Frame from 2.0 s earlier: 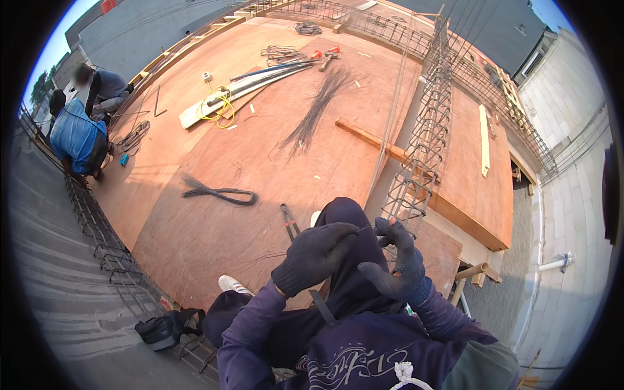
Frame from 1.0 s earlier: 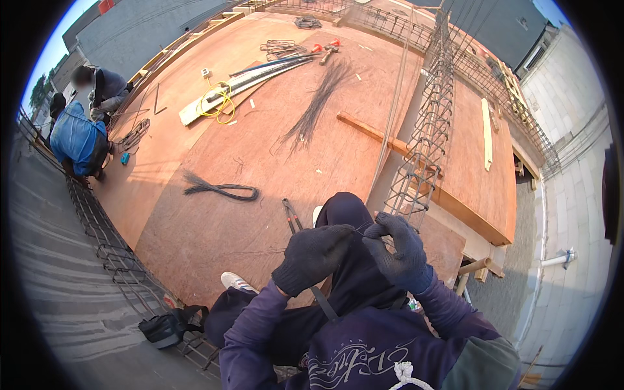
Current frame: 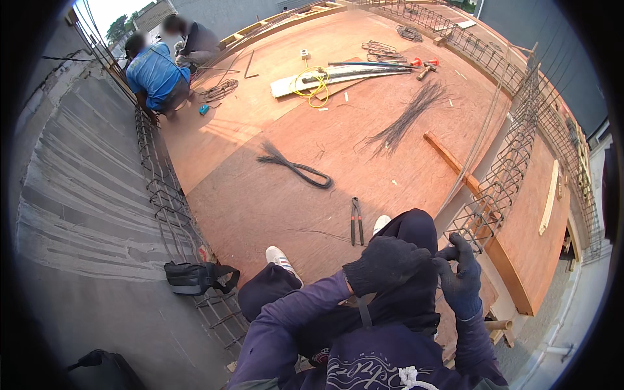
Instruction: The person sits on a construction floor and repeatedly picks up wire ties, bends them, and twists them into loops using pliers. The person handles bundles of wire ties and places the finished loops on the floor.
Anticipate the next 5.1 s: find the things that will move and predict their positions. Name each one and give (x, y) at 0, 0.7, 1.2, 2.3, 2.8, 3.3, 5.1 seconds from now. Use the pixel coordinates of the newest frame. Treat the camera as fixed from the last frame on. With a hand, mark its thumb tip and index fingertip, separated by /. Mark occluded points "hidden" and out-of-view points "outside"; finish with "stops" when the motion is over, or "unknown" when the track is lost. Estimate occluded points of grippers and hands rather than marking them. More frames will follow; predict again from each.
thin metal tie wire strand: (429, 257) (432, 267) (421, 261) (411, 254) (392, 242) (390, 240) (373, 247)
left hand: (415, 266)/(423, 255) (419, 277)/(416, 272) (410, 267)/(415, 259) (405, 258)/(404, 253) (391, 232)/(370, 240) (385, 228)/(367, 237) (367, 219)/(348, 233)
right hand: (436, 261)/(450, 236) (436, 277)/(437, 261) (426, 271)/(431, 254) (416, 261)/(419, 248) (430, 253)/(431, 251) (413, 253)/(416, 249) (421, 252)/(422, 250)

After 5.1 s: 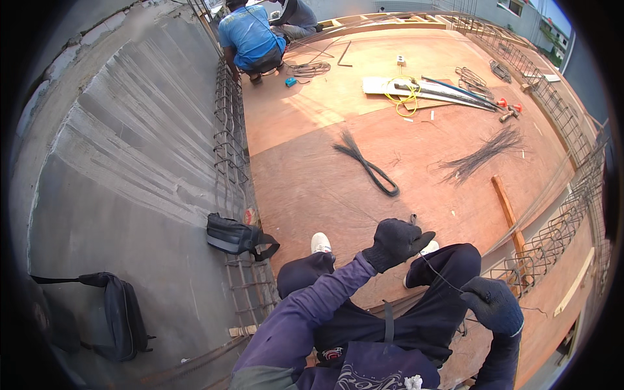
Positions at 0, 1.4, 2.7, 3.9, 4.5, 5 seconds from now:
thin metal tie wire strand: (430, 266) (427, 243) (434, 250) (428, 216) (408, 212) (436, 215)
left hand: (434, 238)/(411, 245) (427, 224)/(401, 230) (436, 228)/(411, 235) (421, 201)/(397, 216) (409, 197)/(399, 198) (432, 237)/(440, 231)
right hand: (469, 286)/(470, 285) (462, 273)/(464, 263) (483, 296)/(486, 291) (501, 184)/(508, 188) (478, 245)/(482, 241) (480, 145)/(479, 136)

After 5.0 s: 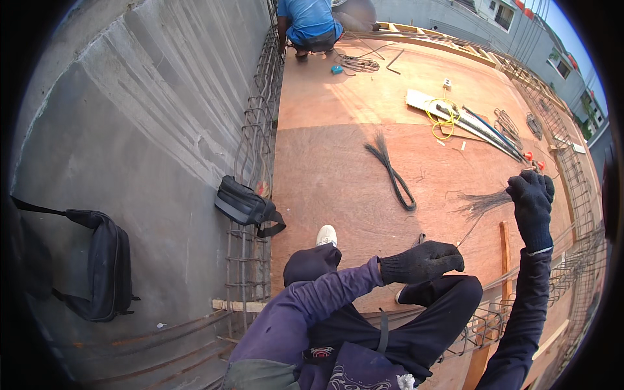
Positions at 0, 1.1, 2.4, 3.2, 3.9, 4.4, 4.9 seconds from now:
thin metal tie wire strand: (461, 242) (385, 241) (421, 230) (425, 217) (414, 230) (419, 216) (418, 225)
left hand: (456, 261)/(462, 257) (370, 222)/(365, 216) (408, 232)/(408, 231) (416, 224)/(417, 221) (415, 231)/(414, 226) (412, 218)/(410, 219) (412, 230)/(412, 226)
right hand: (514, 191)/(516, 182) (393, 248)/(394, 249) (450, 222)/(453, 215) (429, 232)/(438, 214) (412, 242)/(427, 215) (421, 234)/(436, 212) (414, 240)/(426, 213)

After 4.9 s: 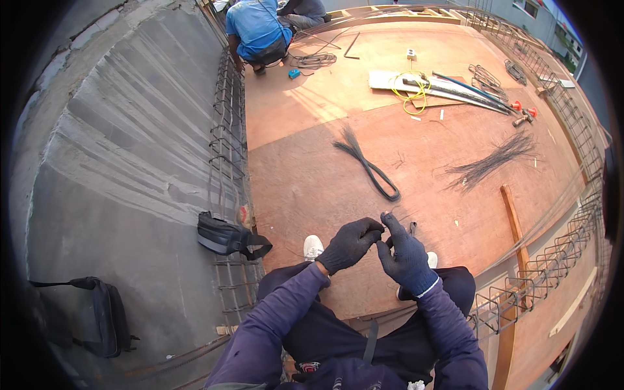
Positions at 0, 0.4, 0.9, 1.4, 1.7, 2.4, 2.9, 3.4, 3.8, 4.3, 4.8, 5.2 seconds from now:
thin metal tie wire strand: (383, 226) (385, 236) (383, 228) (388, 232) (386, 238) (381, 231) (389, 240) (389, 245) (392, 224) (399, 226) (406, 218) (401, 219)
left hand: (378, 232)/(380, 227) (381, 238)/(384, 233) (377, 230)/(381, 223) (381, 234)/(386, 230) (381, 242)/(384, 238) (376, 232)/(380, 230) (383, 246)/(387, 241) (380, 252)/(384, 247) (382, 232)/(387, 226) (395, 234)/(397, 228) (400, 224)/(401, 221) (394, 225)/(394, 221)
right hand: (381, 244)/(387, 213) (387, 244)/(389, 215) (386, 235)/(396, 208) (390, 236)/(396, 214) (388, 242)/(394, 218) (382, 243)/(383, 219) (389, 244)/(392, 224) (389, 248)/(389, 232) (396, 230)/(406, 210) (404, 222)/(415, 198) (412, 213)/(428, 191) (408, 212)/(425, 197)

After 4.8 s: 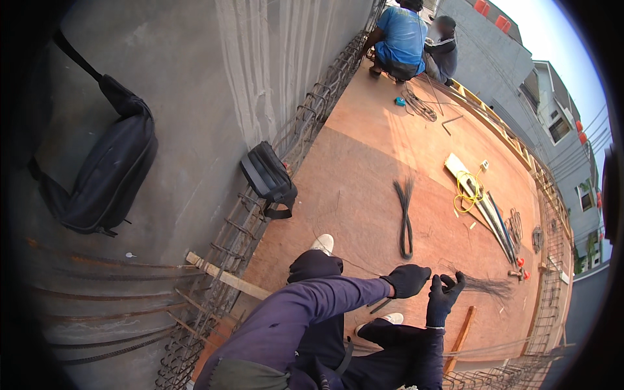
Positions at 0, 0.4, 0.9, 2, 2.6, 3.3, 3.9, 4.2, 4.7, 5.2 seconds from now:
left hand: (423, 280)/(423, 279) (421, 278)/(420, 276) (413, 284)/(411, 283) (413, 287)/(416, 280) (411, 284)/(421, 281) (418, 282)/(424, 276) (414, 278)/(414, 273) (413, 281)/(417, 275) (413, 279)/(421, 275) (410, 273)/(423, 271)
right hand: (436, 279)/(454, 272) (437, 276)/(447, 274) (446, 278)/(433, 277) (446, 284)/(442, 276) (434, 284)/(433, 278) (464, 289)/(457, 281) (468, 289)/(461, 281) (473, 293)/(465, 284) (475, 295)/(470, 285) (478, 296)/(473, 286)

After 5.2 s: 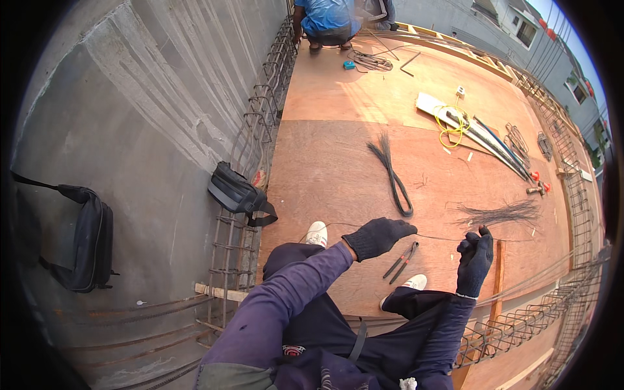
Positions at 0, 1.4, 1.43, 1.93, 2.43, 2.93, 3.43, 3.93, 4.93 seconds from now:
thin metal tie wire strand: (427, 237) (409, 251) (410, 253) (417, 269) (418, 263) (415, 255) (413, 247) (402, 239) (398, 229)
left hand: (399, 235)/(414, 229) (391, 243)/(389, 236) (392, 245)/(390, 238) (408, 267)/(400, 257) (407, 258)/(413, 239) (415, 224)/(419, 228) (413, 220)/(419, 223) (400, 208)/(403, 208) (408, 233)/(407, 225)
right hand: (487, 236)/(479, 225) (422, 266)/(428, 261) (422, 267)/(428, 262) (427, 291)/(428, 276) (435, 297)/(437, 284) (424, 286)/(429, 277) (420, 286)/(421, 278) (414, 290)/(417, 281) (403, 273)/(405, 263)

